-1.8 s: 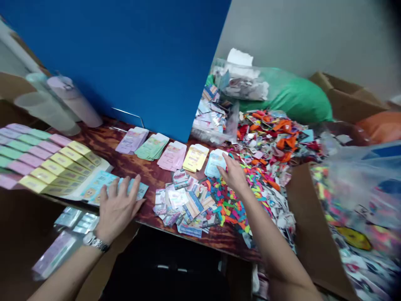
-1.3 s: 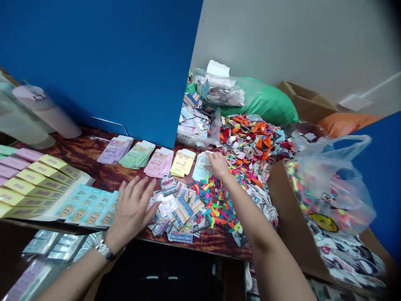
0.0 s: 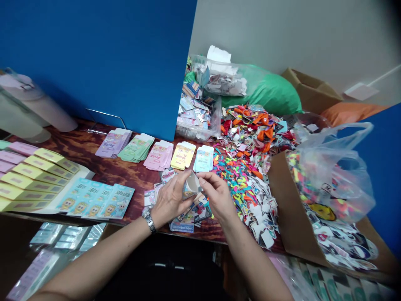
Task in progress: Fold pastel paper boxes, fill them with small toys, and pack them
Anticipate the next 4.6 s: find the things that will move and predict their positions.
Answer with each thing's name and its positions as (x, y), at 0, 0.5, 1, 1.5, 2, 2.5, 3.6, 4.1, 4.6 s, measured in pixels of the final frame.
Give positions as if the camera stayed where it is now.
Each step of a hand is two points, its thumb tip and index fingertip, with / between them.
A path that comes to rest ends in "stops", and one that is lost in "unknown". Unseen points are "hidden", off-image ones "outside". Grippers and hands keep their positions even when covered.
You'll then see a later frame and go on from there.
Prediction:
light blue paper box: (191, 186) (188, 185) (191, 176) (163, 183) (169, 186) (171, 191) (180, 189) (183, 194) (184, 196)
striped printed card packet: hidden hidden hidden (183, 200) (184, 199) (183, 200) (186, 187) (189, 192) (190, 192)
left hand: (195, 195)/(191, 171) (191, 193)/(181, 165) (190, 198)/(176, 160) (174, 191)/(165, 165) (176, 197)/(171, 176) (177, 203)/(171, 180) (183, 197)/(177, 180) (187, 202)/(182, 181) (188, 203)/(182, 181)
right hand: (199, 179)/(196, 176) (195, 191)/(192, 173) (206, 171)/(209, 160) (184, 211)/(189, 190) (194, 195)/(194, 186) (187, 194)/(188, 193) (194, 198)/(191, 187) (240, 181)/(244, 176) (248, 180)/(249, 175)

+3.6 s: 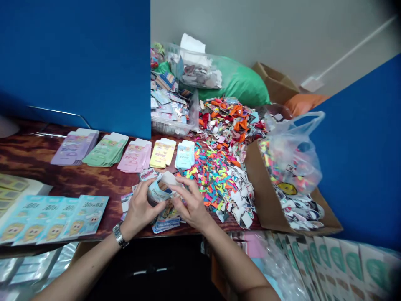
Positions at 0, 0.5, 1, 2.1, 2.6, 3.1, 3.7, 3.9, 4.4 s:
light blue paper box: (160, 189) (165, 194) (166, 195) (177, 191) (173, 190) (175, 190) (175, 180) (171, 183) (167, 184)
small yellow-green toy: hidden (222, 171) (227, 171) (187, 188) hidden hidden hidden hidden hidden
small reddish trinket: hidden hidden hidden hidden (216, 144) (212, 140) (197, 153) (176, 174) hidden
left hand: (165, 198)/(156, 180) (170, 202)/(162, 181) (170, 202)/(163, 181) (177, 198)/(176, 177) (175, 197)/(170, 176) (175, 198)/(172, 177) (183, 188)/(172, 170) (179, 190)/(168, 170) (174, 195)/(164, 173)
right hand: (174, 198)/(170, 187) (220, 171)/(223, 167) (227, 170)/(228, 165) (187, 190)/(181, 186) (214, 145)/(216, 140) (212, 141)/(211, 141) (195, 156)/(196, 158) (176, 176)/(178, 179) (179, 190)/(179, 171)

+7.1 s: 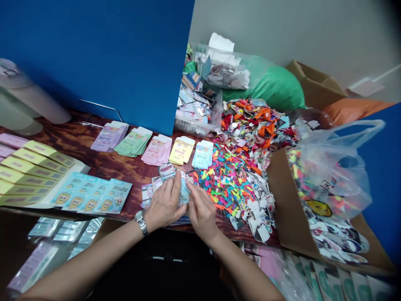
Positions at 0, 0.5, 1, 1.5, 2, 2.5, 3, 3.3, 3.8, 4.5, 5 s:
light blue paper box: (184, 189) (171, 193) (128, 192) (124, 190) (122, 197) stops
light blue paper box: hidden hidden (201, 155) (201, 156) (192, 164) (182, 172) (180, 182) (179, 181) (181, 183) (191, 174) (160, 185)
left hand: (186, 200)/(179, 172) (172, 204)/(166, 173) (133, 201)/(124, 179) (134, 199)/(132, 180) (200, 187)/(179, 152) (182, 183)/(172, 157) (180, 190)/(180, 168) (182, 190)/(175, 162) (183, 191)/(174, 163) (180, 200)/(155, 168) (169, 197)/(162, 169)
right hand: (191, 198)/(188, 182) (171, 202)/(169, 182) (201, 159)/(204, 140) (204, 148)/(203, 140) (202, 159)/(199, 149) (191, 182)/(188, 171) (189, 177)/(186, 172) (186, 181)/(181, 177) (190, 192)/(189, 173) (198, 175)/(200, 166) (177, 210)/(185, 190)

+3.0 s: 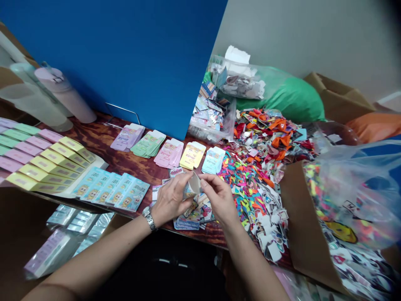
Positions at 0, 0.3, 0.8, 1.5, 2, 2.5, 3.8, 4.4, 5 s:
light blue paper box: (191, 186) (191, 185) (193, 187) (202, 180) (172, 187) (178, 189) (193, 199) (193, 199) (200, 196)
dark shiny card packet: hidden hidden hidden hidden (189, 205) (203, 194) (194, 196) (195, 197) hidden
small colorful toy: hidden hidden hidden hidden hidden hidden (250, 185) (238, 189) (205, 194)
left hand: (190, 195)/(192, 173) (192, 195)/(188, 167) (193, 196)/(187, 167) (191, 204)/(171, 170) (180, 200)/(174, 171) (183, 204)/(179, 176) (192, 207)/(193, 183) (192, 209)/(192, 185) (196, 204)/(199, 182)
right hand: (201, 182)/(198, 177) (198, 186)/(193, 181) (201, 197)/(202, 178) (209, 181)/(211, 172) (185, 214)/(193, 195) (218, 193)/(216, 187) (249, 186)/(253, 178) (240, 192)/(237, 191) (208, 199)/(205, 199)

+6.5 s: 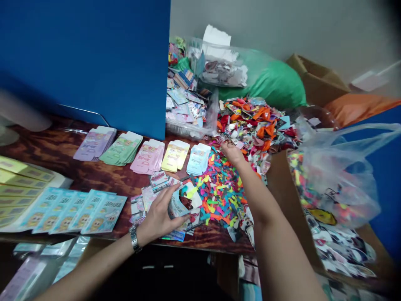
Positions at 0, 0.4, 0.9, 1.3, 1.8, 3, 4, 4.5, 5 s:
light blue paper box: (107, 213) (107, 213) (107, 213) (107, 213) (107, 213) (107, 213) (106, 206) (111, 198) (114, 196)
light blue paper box: (184, 201) (180, 197) (174, 203) (172, 208) (171, 209) (120, 218) (107, 207) (111, 195) (113, 194)
row of light blue boxes: (60, 211) (60, 211) (60, 211) (60, 211) (60, 211) (60, 211) (80, 220) (88, 212) (90, 212)
dark shiny card packet: (186, 198) (182, 192) (176, 200) (172, 206) hidden hidden hidden hidden hidden
small reddish trinket: (223, 145) (195, 180) hidden hidden hidden hidden hidden hidden hidden
left hand: (186, 212)/(181, 184) (186, 207)/(175, 183) (181, 214)/(170, 186) (177, 219)/(173, 196) (177, 217)/(168, 187) (118, 231)/(120, 204) (55, 233)/(47, 201) (80, 235)/(79, 213) (87, 237)/(41, 216)
right hand: (225, 150)/(223, 147) (196, 187)/(195, 181) (188, 196)/(184, 187) (183, 214)/(176, 202) (180, 207)/(178, 199) (131, 217)/(121, 204) (106, 209)/(114, 181) (104, 216)/(92, 203) (110, 204)/(111, 178)

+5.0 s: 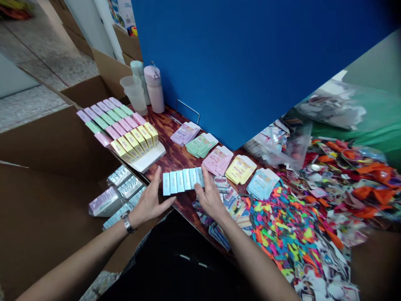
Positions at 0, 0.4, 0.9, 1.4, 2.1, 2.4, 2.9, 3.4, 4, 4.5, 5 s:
light blue paper box: (193, 178) (190, 176) (188, 180) (187, 176) (155, 149) (152, 148) (152, 150) hidden hidden hidden hidden
light blue paper box: (200, 176) (196, 174) (194, 178) (193, 173) (160, 145) (156, 145) (156, 146) hidden hidden hidden hidden
row of light blue boxes: (180, 181) (177, 178) (176, 183) (175, 180) (144, 155) (142, 154) (144, 157) (145, 158) (141, 151) stops
left hand: (173, 197)/(160, 168) (170, 192)/(160, 167) (166, 204)/(172, 187) (170, 201)/(164, 179) (147, 174)/(137, 157) (145, 169)/(137, 155) (141, 164)/(137, 154) (141, 164)/(133, 151) (150, 163)/(148, 146) (145, 156)/(137, 134) (141, 151)/(134, 131)
right hand: (196, 183)/(201, 164) (190, 172)/(190, 171) (188, 196)/(187, 177) (189, 191)/(192, 167) (159, 162)/(159, 143) (153, 156)/(154, 141) (147, 154)/(152, 144) (143, 150)/(152, 144) (145, 149)/(152, 146) (143, 147)/(148, 148) (138, 142)/(142, 143)

